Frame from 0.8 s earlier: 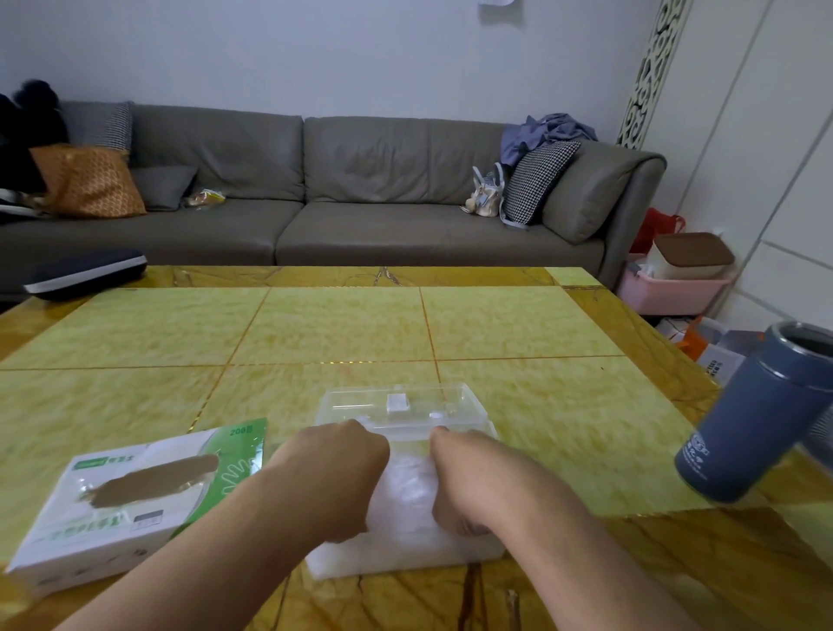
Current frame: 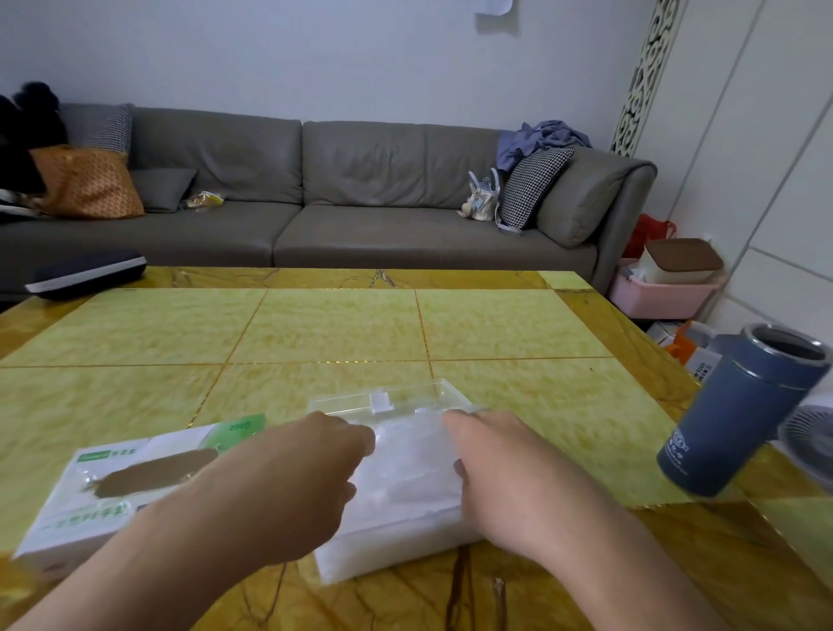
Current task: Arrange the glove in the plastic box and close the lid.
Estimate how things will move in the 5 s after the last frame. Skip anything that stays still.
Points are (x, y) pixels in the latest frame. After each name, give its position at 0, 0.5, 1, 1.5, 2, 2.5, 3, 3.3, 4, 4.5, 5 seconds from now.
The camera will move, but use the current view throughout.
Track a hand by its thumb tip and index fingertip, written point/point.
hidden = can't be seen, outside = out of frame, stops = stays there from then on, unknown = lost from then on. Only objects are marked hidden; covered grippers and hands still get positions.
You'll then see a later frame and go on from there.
clear plastic box with hinged lid: (401, 494) (394, 494) (405, 496) (406, 494) (409, 495) (410, 492) (401, 459) (399, 451) (400, 450) (398, 460) (399, 458)
bundle of translucent disposable gloves: (409, 474) (404, 464) (410, 483) (405, 486) (418, 486) (410, 479) (398, 462) (396, 455) (395, 457) (394, 472) (397, 478)
left hand: (354, 471)/(374, 450) (409, 458)/(388, 389) (413, 515)/(389, 468) (393, 511)/(401, 461) (413, 471)/(415, 440) (319, 454)/(325, 480) (305, 428)/(337, 421) (300, 428)/(322, 407) (271, 409)/(329, 425) (299, 440)/(331, 455) (306, 460)/(336, 453)
right hand: (478, 466)/(454, 456) (457, 463)/(393, 384) (457, 499)/(429, 463) (434, 501)/(451, 498) (456, 471)/(443, 455) (481, 398)/(485, 437) (492, 391)/(462, 410) (495, 388)/(467, 386) (516, 375)/(470, 373) (491, 391)/(463, 375) (473, 405)/(463, 372)

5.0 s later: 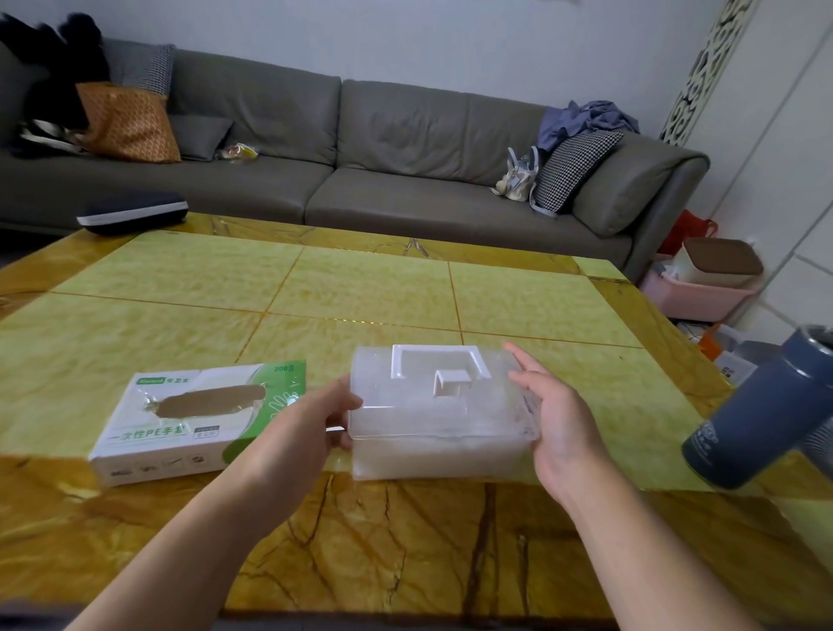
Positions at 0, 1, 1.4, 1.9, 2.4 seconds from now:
clear plastic box with hinged lid: (439, 415) (432, 409) (424, 405) stops
left hand: (358, 404)/(378, 404) (399, 403)/(371, 337) (398, 403)/(369, 336) (397, 402)/(370, 336) (305, 404)/(283, 360)
right hand: (513, 373)/(505, 342) (499, 368)/(508, 330) (430, 397)/(433, 342) (415, 430)/(418, 362) (419, 427)/(420, 359)

